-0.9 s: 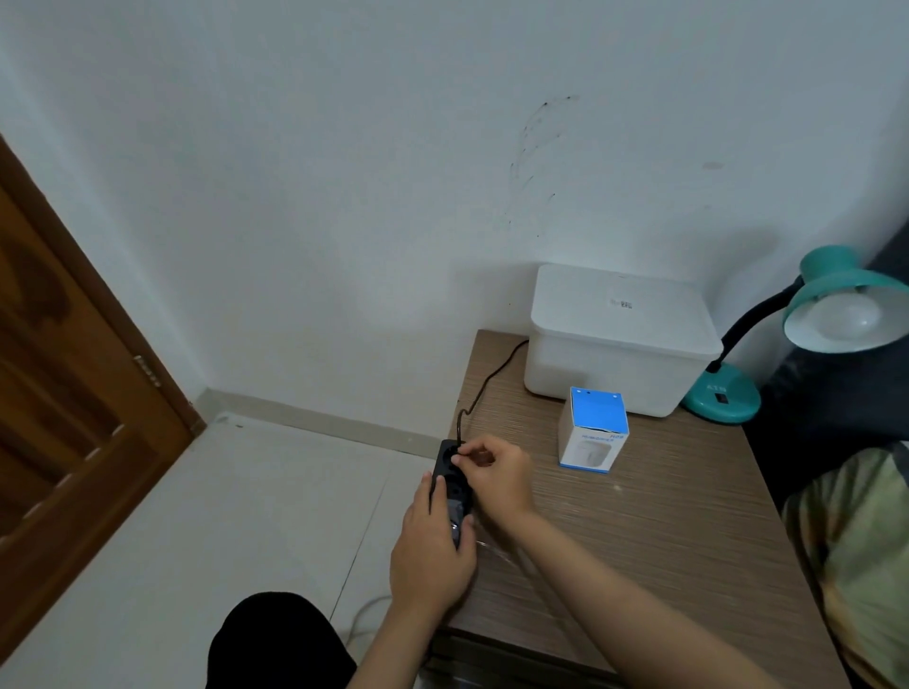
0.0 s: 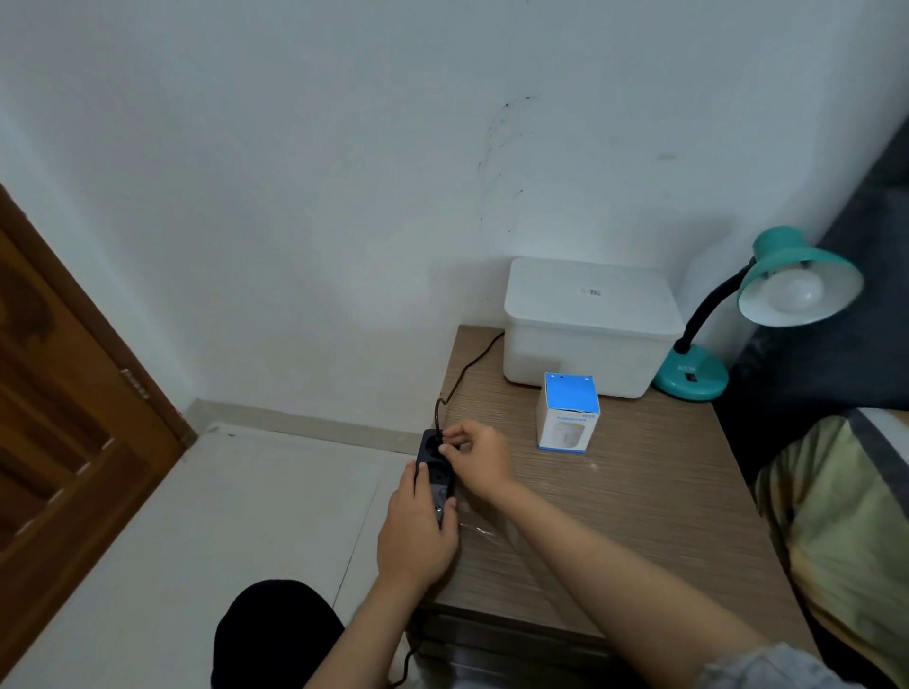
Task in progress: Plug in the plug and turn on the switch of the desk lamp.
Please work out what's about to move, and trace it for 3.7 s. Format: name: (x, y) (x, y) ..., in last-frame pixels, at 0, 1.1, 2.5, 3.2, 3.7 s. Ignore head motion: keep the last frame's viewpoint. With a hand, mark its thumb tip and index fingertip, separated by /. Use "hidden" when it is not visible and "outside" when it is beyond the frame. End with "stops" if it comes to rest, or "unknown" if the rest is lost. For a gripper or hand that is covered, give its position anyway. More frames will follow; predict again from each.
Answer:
left hand: (452, 495)/(422, 457) (663, 462)/(654, 431) (676, 448)/(658, 411) stops
right hand: (442, 447)/(443, 438) (697, 433)/(700, 419) (681, 395)/(691, 379) stops

